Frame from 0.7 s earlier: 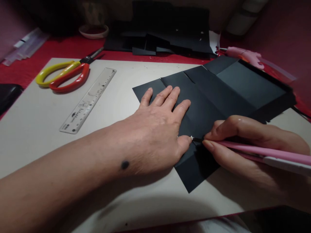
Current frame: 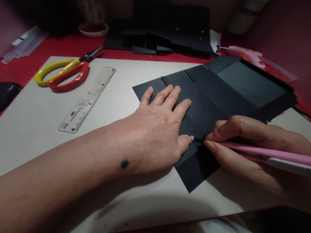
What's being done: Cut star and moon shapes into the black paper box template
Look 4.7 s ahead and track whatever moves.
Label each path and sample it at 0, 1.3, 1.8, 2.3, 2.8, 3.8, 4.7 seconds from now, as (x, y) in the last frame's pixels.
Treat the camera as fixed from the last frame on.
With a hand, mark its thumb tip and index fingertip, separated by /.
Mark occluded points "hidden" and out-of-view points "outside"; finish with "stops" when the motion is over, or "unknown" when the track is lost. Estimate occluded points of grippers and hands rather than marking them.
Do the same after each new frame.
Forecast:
black paper box template: (216, 107) (207, 99) (204, 108) (202, 117) (210, 139) (195, 132) (196, 133)
pink craft knife: (265, 155) outside (280, 137) (262, 104) outside outside (286, 103)
left hand: (187, 135)/(186, 102) (171, 110)/(164, 105) (199, 126)/(205, 123) (185, 134)/(182, 111) (208, 127)/(213, 104) (214, 126)/(219, 97) (217, 127)/(221, 99)
right hand: (208, 142)/(219, 153) (235, 146)/(218, 139) unknown

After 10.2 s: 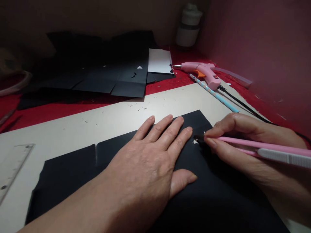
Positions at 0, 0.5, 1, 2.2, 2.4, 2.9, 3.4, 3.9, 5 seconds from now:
pink craft knife: (261, 148) (262, 147) (268, 144) (258, 149) (258, 150) (258, 149) (257, 151) (259, 153) (261, 150)

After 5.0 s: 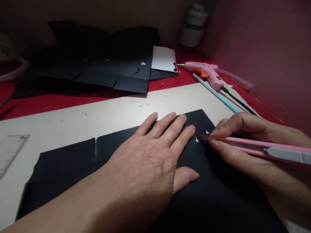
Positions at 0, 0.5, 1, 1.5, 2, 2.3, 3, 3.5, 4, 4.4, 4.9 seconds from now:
black paper box template: (173, 205) (173, 205) (173, 205) (173, 205) (148, 195) (143, 207) (128, 199) (127, 197) (126, 191) stops
pink craft knife: (265, 150) (265, 150) (264, 149) (272, 150) (292, 160) outside (307, 155) (290, 174) (281, 177) (273, 178) (269, 180)
left hand: (199, 170)/(194, 128) (199, 169)/(194, 128) (199, 169)/(193, 127) (198, 169)/(193, 127) (171, 168)/(184, 123) (158, 162)/(147, 122) (180, 164)/(169, 120) (172, 184)/(176, 126) (179, 151)/(179, 127) stops
right hand: (209, 139)/(213, 143) (207, 140)/(212, 143) (207, 140)/(212, 142) (210, 138)/(215, 140) (211, 149)/(218, 158) (226, 154)/(223, 152) (205, 153)/(215, 161) (211, 161)/(217, 167) (204, 164)/(209, 172) (202, 163)/(204, 173) (205, 162)/(211, 176)

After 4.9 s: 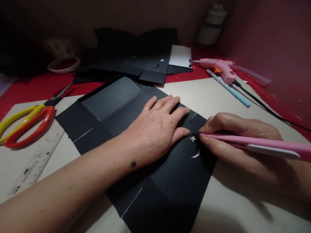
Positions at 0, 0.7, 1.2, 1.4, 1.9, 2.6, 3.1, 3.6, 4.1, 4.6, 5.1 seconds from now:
pink craft knife: (257, 143) (255, 144) (253, 143) stops
right hand: (207, 135)/(210, 144) (205, 135)/(208, 145) (205, 136)/(206, 145) (204, 135)/(206, 145) (205, 134)/(208, 143) (200, 132)/(201, 137) (208, 134)/(210, 143) (208, 132)/(211, 143) (205, 134)/(206, 141) (207, 133)/(212, 142) (205, 135)/(209, 144)

